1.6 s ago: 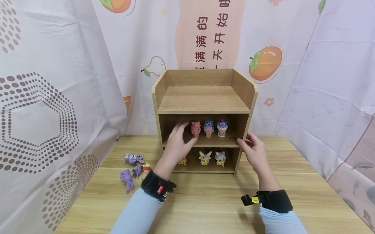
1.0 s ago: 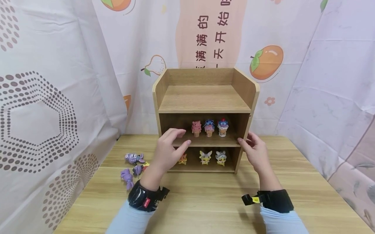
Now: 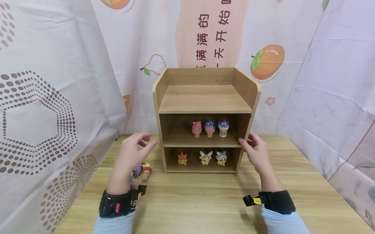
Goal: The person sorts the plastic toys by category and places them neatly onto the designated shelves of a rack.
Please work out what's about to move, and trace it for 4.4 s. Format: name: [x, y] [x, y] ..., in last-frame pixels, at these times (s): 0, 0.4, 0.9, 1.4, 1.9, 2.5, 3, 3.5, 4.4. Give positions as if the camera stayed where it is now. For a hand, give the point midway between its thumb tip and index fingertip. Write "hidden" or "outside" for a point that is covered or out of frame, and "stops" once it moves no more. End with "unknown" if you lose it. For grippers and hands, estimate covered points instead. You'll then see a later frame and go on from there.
yellow-headed alien ice cream cone figure in red: [146, 172] [146, 172] [146, 172] [146, 172] [146, 172] hidden hidden hidden [147, 151]
left hand: [156, 140] [150, 143] [150, 152] [151, 159] [151, 164] [152, 170] [151, 174] [150, 173] [150, 149]

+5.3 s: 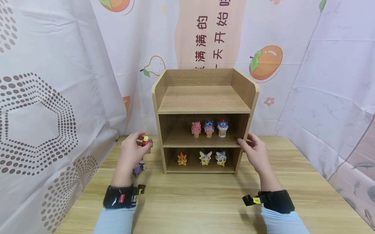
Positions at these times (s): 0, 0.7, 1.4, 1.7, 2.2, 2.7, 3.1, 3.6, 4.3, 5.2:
yellow-headed alien ice cream cone figure in red: [146, 142] [148, 140] [154, 141] [160, 143] [168, 145] [174, 146] [179, 142] [181, 136] [182, 130] [183, 129]
left hand: [150, 140] [151, 137] [157, 140] [163, 143] [170, 145] [178, 146] [183, 142] [185, 137] [186, 130] [185, 128]

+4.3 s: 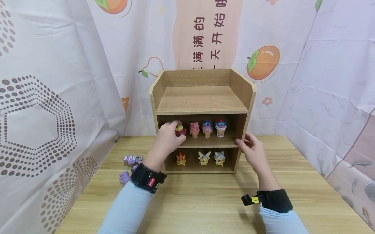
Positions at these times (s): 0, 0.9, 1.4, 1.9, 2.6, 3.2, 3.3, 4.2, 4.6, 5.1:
left hand: [184, 130] [183, 129] [185, 129] [182, 128] [182, 128] [179, 128] [178, 129] [149, 134] [143, 137] [136, 141]

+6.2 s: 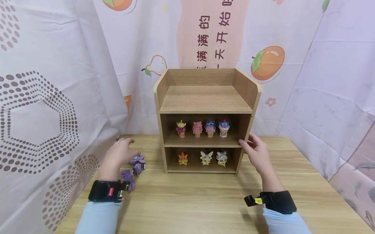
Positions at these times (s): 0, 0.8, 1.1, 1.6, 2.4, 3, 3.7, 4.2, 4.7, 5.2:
purple Kuromi figure with bunny ears and blue flower: [138, 159] [138, 159] [138, 159] [138, 159] [144, 159] [144, 158] [144, 151] [144, 146] [143, 141] [148, 136]
left hand: [139, 147] [138, 153] [138, 156] [137, 158] [138, 163] [139, 162] [145, 155] [144, 147] [144, 142] [148, 135]

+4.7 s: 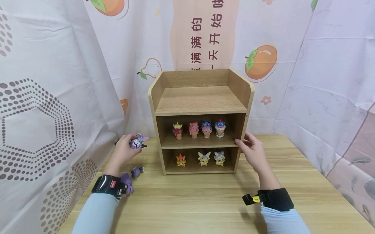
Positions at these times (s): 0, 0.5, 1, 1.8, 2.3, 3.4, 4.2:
purple Kuromi figure with bunny ears and blue flower: [137, 142] [141, 137] [142, 132] [147, 133] [156, 136] [179, 126] [199, 107]
left hand: [141, 144] [145, 138] [146, 132] [151, 134] [162, 137] [185, 128] [205, 107]

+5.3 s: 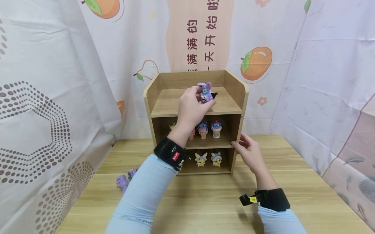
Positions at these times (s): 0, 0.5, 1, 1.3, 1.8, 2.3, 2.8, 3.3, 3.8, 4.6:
purple Kuromi figure with bunny ears and blue flower: [206, 94] [209, 94] [210, 94] [211, 96] [212, 96] [212, 96] [216, 94] [219, 93] stops

